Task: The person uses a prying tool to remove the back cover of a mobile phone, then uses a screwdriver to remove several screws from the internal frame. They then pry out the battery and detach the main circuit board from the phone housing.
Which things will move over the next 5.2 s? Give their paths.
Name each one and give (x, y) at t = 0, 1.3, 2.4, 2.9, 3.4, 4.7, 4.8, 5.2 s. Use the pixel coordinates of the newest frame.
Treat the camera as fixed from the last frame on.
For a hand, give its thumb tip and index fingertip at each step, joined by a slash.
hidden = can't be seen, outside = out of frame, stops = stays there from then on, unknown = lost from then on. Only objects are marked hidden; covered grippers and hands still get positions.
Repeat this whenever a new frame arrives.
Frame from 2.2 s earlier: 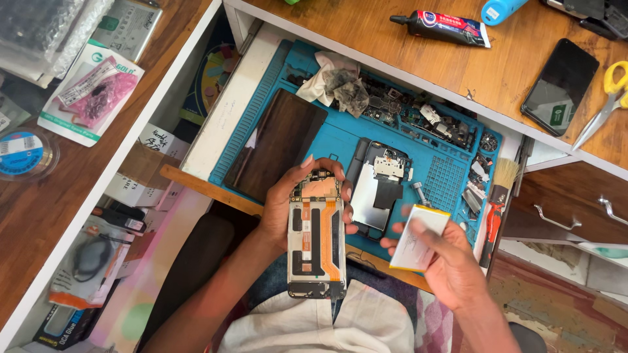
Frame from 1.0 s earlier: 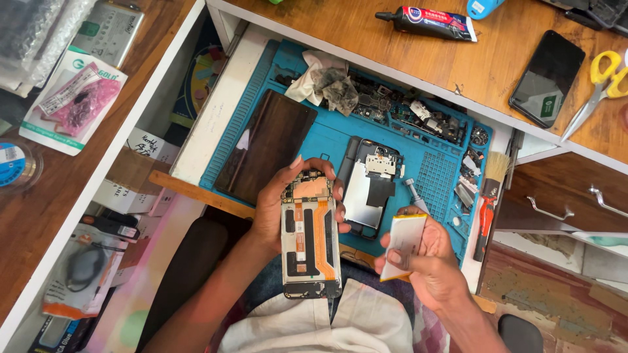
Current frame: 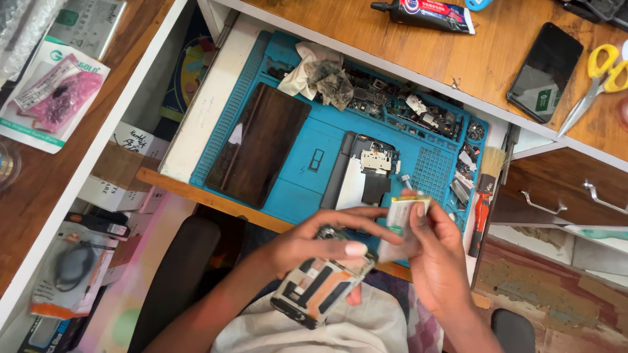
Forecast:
opened phone chassis with orange flex cables: (322, 278) (345, 265) (330, 259) (306, 237) (308, 225) (340, 244) (335, 243) (337, 248)
white phone battery with yellow edges: (402, 228) (395, 224) (380, 213) (476, 167) (438, 176) (424, 182) stops
left hand: (352, 250)/(386, 243) (354, 226)/(389, 213) (318, 188)/(371, 185) (285, 163)/(338, 158) (273, 147)/(329, 153) (319, 228)/(337, 199) (311, 230)/(322, 196) (307, 242)/(306, 208)
right hand: (421, 209)/(406, 194) (415, 224)/(410, 228) (386, 232)/(370, 220) (471, 179)/(460, 169) (442, 184)/(454, 164) (332, 284)/(339, 278) (332, 280)/(340, 277) (346, 267)/(353, 273)

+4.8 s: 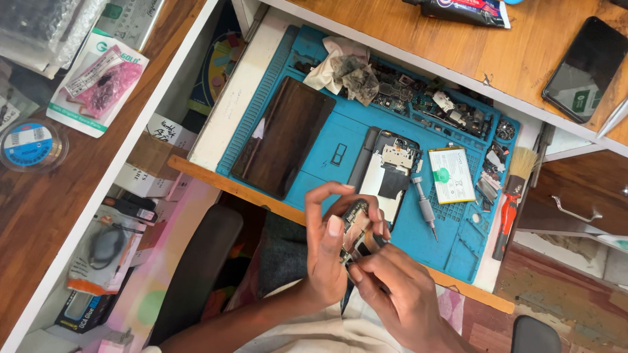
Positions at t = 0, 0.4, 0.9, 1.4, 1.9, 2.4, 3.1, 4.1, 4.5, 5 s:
opened phone chassis with orange flex cables: (358, 235) (360, 240) (369, 249) (354, 228) (367, 225) (369, 233) (370, 229) (368, 224) (360, 232) (373, 230)
left hand: (335, 221)/(347, 189) (331, 232)/(331, 199) (322, 239)/(331, 203) (306, 204)/(332, 173) (360, 225)/(380, 198) (363, 237)/(383, 201) (350, 220)/(382, 193) (370, 219)/(390, 213) (363, 230)/(381, 217) (356, 251)/(397, 203)
right hand: (353, 272)/(361, 270) (367, 260)/(374, 267) (400, 246)/(393, 254) (357, 277)/(370, 264) (364, 268)/(372, 266) (370, 274)/(383, 277) (375, 268)/(386, 261) (365, 274)/(379, 277) (378, 277)/(391, 288) (372, 279)/(389, 252)

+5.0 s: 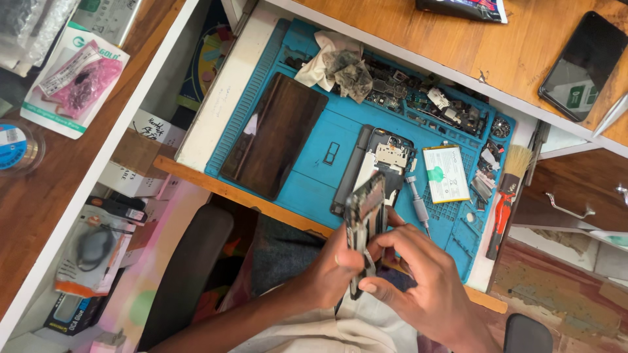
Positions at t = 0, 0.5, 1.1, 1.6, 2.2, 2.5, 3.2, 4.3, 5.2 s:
opened phone chassis with orange flex cables: (365, 231) (374, 234) (370, 234) (367, 230) (364, 230) (365, 231) (361, 234) (354, 212) (352, 210)
left hand: (347, 255)/(389, 203) (368, 261)/(396, 213) (346, 221)/(386, 212) (355, 225)/(379, 206) (376, 223)/(387, 200) (371, 224)/(387, 199) (367, 223)/(380, 196) (370, 234)/(345, 152) (360, 213)/(352, 161)
right hand: (363, 282)/(381, 253) (378, 263)/(378, 258) (391, 244)/(391, 244) (388, 233)/(396, 228) (389, 230)/(399, 225) (386, 232)/(399, 230) (384, 236)/(401, 236) (392, 230)/(392, 207) (383, 252)/(387, 236)

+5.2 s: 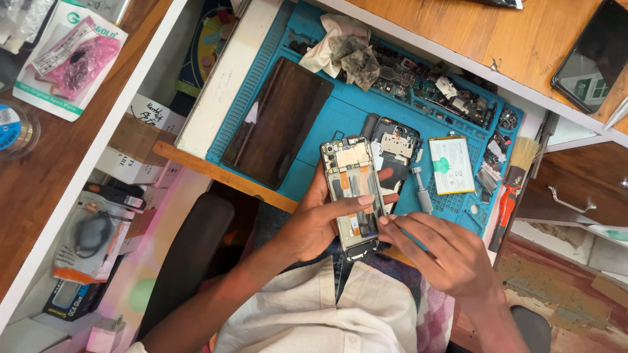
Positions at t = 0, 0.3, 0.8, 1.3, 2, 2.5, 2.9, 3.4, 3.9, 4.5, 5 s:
opened phone chassis with orange flex cables: (355, 198) (355, 198) (352, 197) (350, 197) (363, 208) (451, 171) (462, 169) (460, 160) (451, 145) (414, 173) (378, 153)
black inner phone frame with silver shield: (394, 154) (394, 154) (394, 154) (394, 154) (394, 154) (394, 154) (394, 154) (399, 162) (387, 148) (378, 148) hidden
left hand: (364, 201)/(357, 147) (365, 203)/(357, 151) (369, 217)/(352, 137) (366, 218)/(349, 136) (379, 234)/(386, 174) (357, 184)/(359, 139) (381, 207)/(383, 180) (403, 216)/(393, 154) (379, 195)/(373, 140) (379, 201)/(360, 121) (398, 206)/(358, 127)
right hand: (386, 241)/(391, 225) (391, 240)/(382, 226) (388, 246)/(384, 226) (393, 245)/(386, 225) (398, 213)/(383, 212) (481, 191)/(472, 169) (489, 181)/(494, 167) (433, 183)/(488, 149) (420, 174)/(478, 146) (394, 171)/(463, 120) (386, 152)/(405, 136)

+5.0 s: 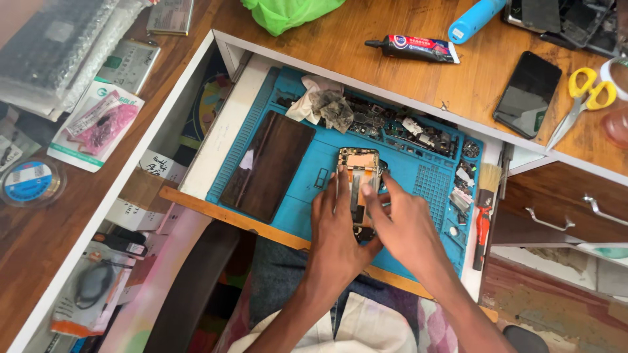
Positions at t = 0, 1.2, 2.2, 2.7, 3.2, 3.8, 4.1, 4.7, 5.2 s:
opened phone chassis with orange flex cables: (359, 191) (365, 189) (364, 202) (367, 192) (364, 197) (349, 178) (323, 170) (314, 173) (308, 173)
black inner phone frame with silver shield: hidden hidden hidden hidden hidden (382, 179) (362, 161) (351, 160) (343, 160)
small silver screwdriver: hidden (440, 207) (450, 202) (458, 199) stops
small black SIM tray: (321, 178) (321, 178) (321, 178) (327, 155) (317, 158) (403, 125) (381, 178) (347, 201) (347, 201)
left hand: (383, 237)/(339, 171) (377, 221)/(336, 156) (368, 231)/(348, 185) (373, 224)/(353, 166) (370, 227)/(356, 175) (356, 215)/(327, 150) (337, 202)/(301, 139) (331, 202)/(292, 143) (320, 204)/(286, 145)
right hand: (365, 189)/(382, 175) (422, 212)/(435, 185) (333, 170)/(321, 160) (338, 144)/(336, 137) (332, 154)/(327, 150) (402, 130)/(400, 121) (384, 194)/(373, 188) (370, 193)/(363, 184) (340, 196)/(330, 187)

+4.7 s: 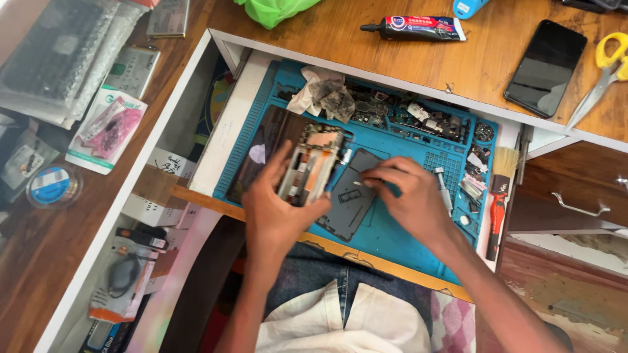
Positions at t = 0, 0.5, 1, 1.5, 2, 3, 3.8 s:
opened phone chassis with orange flex cables: (310, 169) (303, 169) (321, 177) (362, 184) (361, 187) (365, 183) (348, 133)
black inner phone frame with silver shield: (344, 154) (335, 154) (356, 163) (388, 177) (389, 178) (391, 181) (383, 130)
left hand: (328, 197)/(287, 141) (315, 200)/(281, 143) (337, 205)/(302, 150) (364, 217)/(342, 161) (365, 224)/(342, 167) (368, 223)/(342, 164) (356, 180)/(327, 109)
right hand: (373, 186)/(365, 177) (343, 191)/(333, 182) (373, 184)/(365, 173) (401, 162)/(394, 155) (373, 156)/(388, 160) (394, 153)/(384, 159) (424, 70)/(429, 52)

